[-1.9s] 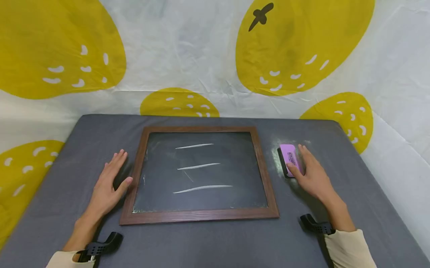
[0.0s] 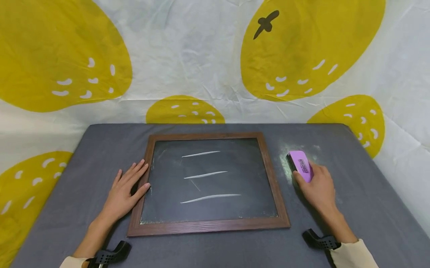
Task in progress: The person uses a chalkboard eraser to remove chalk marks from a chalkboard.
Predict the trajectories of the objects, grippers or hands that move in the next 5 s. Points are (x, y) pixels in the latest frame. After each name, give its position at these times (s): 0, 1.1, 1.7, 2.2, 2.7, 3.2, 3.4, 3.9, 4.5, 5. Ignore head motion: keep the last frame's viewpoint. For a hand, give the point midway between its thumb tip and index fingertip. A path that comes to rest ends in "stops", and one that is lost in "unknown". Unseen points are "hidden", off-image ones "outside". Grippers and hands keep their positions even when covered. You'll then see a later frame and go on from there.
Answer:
purple chalkboard eraser: (300, 165) (277, 150) (259, 147) (251, 146) (248, 147) (243, 147) (238, 145) (228, 144) (219, 145) (210, 146)
right hand: (309, 168) (284, 153) (267, 148) (259, 146) (254, 148) (248, 148) (242, 147) (233, 146) (224, 146) (214, 147)

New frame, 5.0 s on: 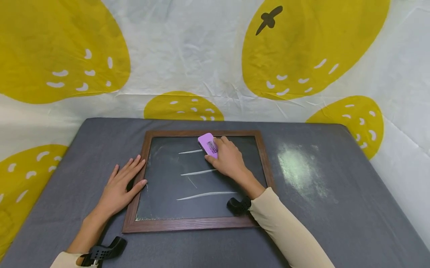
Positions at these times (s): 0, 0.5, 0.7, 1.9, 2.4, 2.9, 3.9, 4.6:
purple chalkboard eraser: (209, 146) (196, 147) (190, 147) (183, 151) (198, 149) (218, 146) (240, 144) (220, 145)
right hand: (213, 147) (200, 148) (195, 149) (189, 153) (203, 151) (222, 148) (244, 147) (225, 147)

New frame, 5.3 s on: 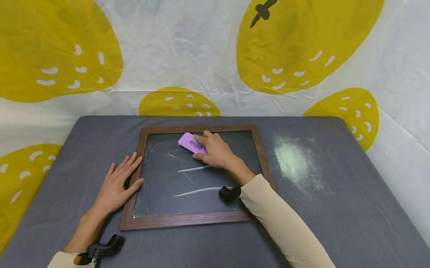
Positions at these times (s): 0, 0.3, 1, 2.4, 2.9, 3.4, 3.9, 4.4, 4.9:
purple chalkboard eraser: (192, 144) (179, 147) (186, 141) (232, 148) (224, 152) (206, 157) (189, 159) (176, 162) (177, 164)
right hand: (196, 146) (184, 149) (191, 142) (236, 150) (227, 154) (210, 159) (193, 162) (181, 165) (183, 167)

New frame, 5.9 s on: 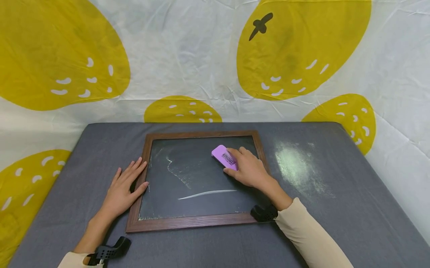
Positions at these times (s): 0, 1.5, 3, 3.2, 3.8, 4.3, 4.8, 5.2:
purple chalkboard eraser: (225, 158) (204, 160) (224, 160) (239, 165) (239, 174) (230, 176) (215, 176) (201, 178)
right hand: (229, 160) (209, 163) (228, 161) (242, 167) (243, 177) (234, 178) (219, 179) (205, 180)

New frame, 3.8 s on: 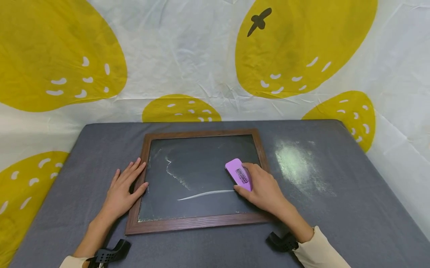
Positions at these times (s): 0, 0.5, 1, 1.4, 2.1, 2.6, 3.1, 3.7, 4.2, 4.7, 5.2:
purple chalkboard eraser: (239, 174) (229, 176) (214, 176) (200, 178) (179, 184) (179, 187) (205, 183) (238, 179) (233, 179) (202, 177) (181, 175)
right hand: (243, 176) (234, 178) (219, 179) (204, 180) (184, 187) (183, 190) (209, 186) (241, 182) (237, 182) (206, 180) (185, 178)

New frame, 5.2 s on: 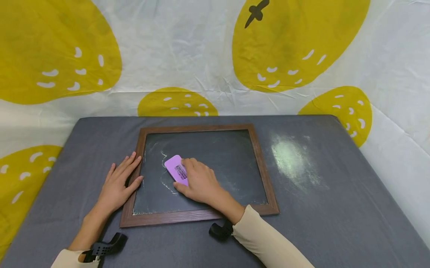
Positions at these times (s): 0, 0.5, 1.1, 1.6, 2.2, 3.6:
purple chalkboard eraser: (178, 170) (168, 175) (174, 190) (194, 197) (231, 196) (292, 157)
right hand: (182, 173) (172, 177) (178, 193) (197, 200) (235, 200) (297, 159)

